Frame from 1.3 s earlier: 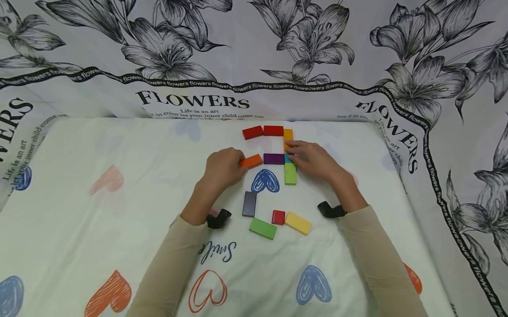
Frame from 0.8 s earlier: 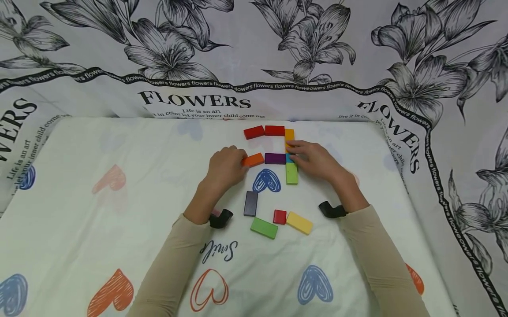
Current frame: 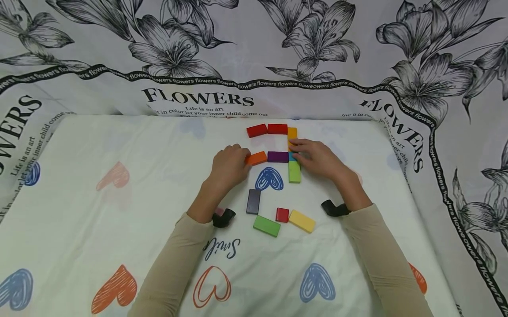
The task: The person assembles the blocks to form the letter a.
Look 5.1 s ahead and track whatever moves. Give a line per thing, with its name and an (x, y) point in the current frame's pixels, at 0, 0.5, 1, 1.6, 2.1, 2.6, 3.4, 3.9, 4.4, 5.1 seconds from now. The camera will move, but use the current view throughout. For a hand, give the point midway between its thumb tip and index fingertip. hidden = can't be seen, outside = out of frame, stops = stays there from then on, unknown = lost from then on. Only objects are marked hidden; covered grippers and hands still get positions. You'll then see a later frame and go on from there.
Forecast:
dark gray rectangular block: (253, 202) (253, 202) (253, 202) (253, 202) (253, 202) (253, 202) (253, 202) (252, 201) (239, 186) (239, 174)
left hand: (244, 161) (244, 162) (244, 161) (244, 161) (244, 162) (238, 167) (246, 203) (245, 207) (226, 196) (231, 185)

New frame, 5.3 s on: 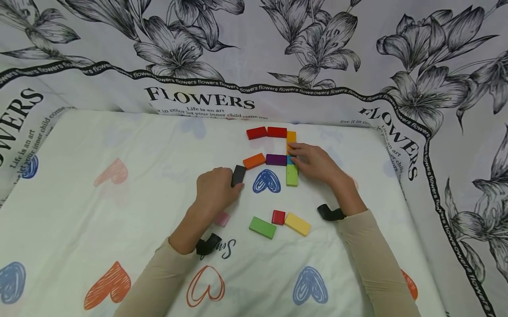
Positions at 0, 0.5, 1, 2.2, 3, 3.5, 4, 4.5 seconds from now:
pink rectangular block: (223, 218) (223, 218) (223, 218) (223, 218) (217, 218) (218, 217) (226, 215) (250, 203)
left hand: (231, 186) (232, 187) (233, 187) (230, 190) (204, 210) (203, 215) (210, 213) (234, 203)

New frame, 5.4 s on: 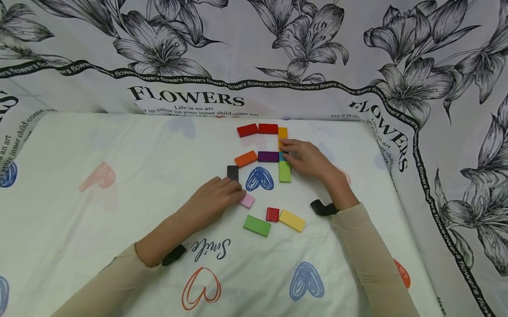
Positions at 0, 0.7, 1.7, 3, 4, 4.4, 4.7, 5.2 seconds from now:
left hand: (234, 200) (236, 198) (240, 195) (237, 184) stops

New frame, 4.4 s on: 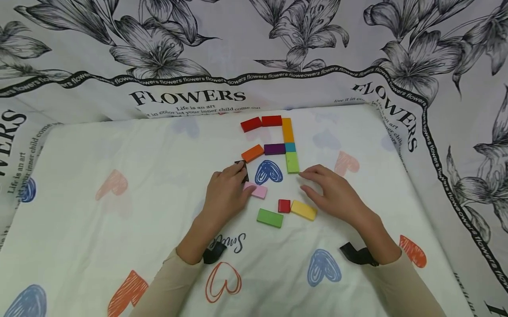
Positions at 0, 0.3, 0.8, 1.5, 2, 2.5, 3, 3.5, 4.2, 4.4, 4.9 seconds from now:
light yellow rectangular block: (303, 210) (303, 210) (303, 210) (303, 209) (307, 195) (302, 187) (307, 185) stops
right hand: (296, 185) (302, 201) (306, 216) (305, 215) (308, 202) (305, 193) (309, 191) (310, 191) (277, 213) stops

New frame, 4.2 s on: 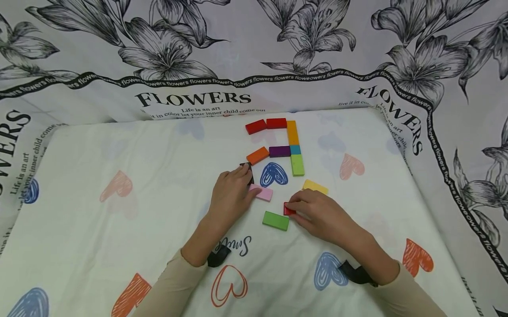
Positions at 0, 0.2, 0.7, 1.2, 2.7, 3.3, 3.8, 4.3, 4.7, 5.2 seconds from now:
small red square block: (289, 209) (289, 208) (288, 207) (290, 197) (297, 183) stops
green rectangular block: (276, 221) (276, 221) (276, 221) (276, 221) (276, 221) (276, 221) (276, 221) (276, 221) (277, 218) (283, 209)
right hand: (284, 215) (283, 214) (282, 213) (285, 202) (293, 185) (294, 184) (289, 194) (273, 228) (276, 225) (283, 212)

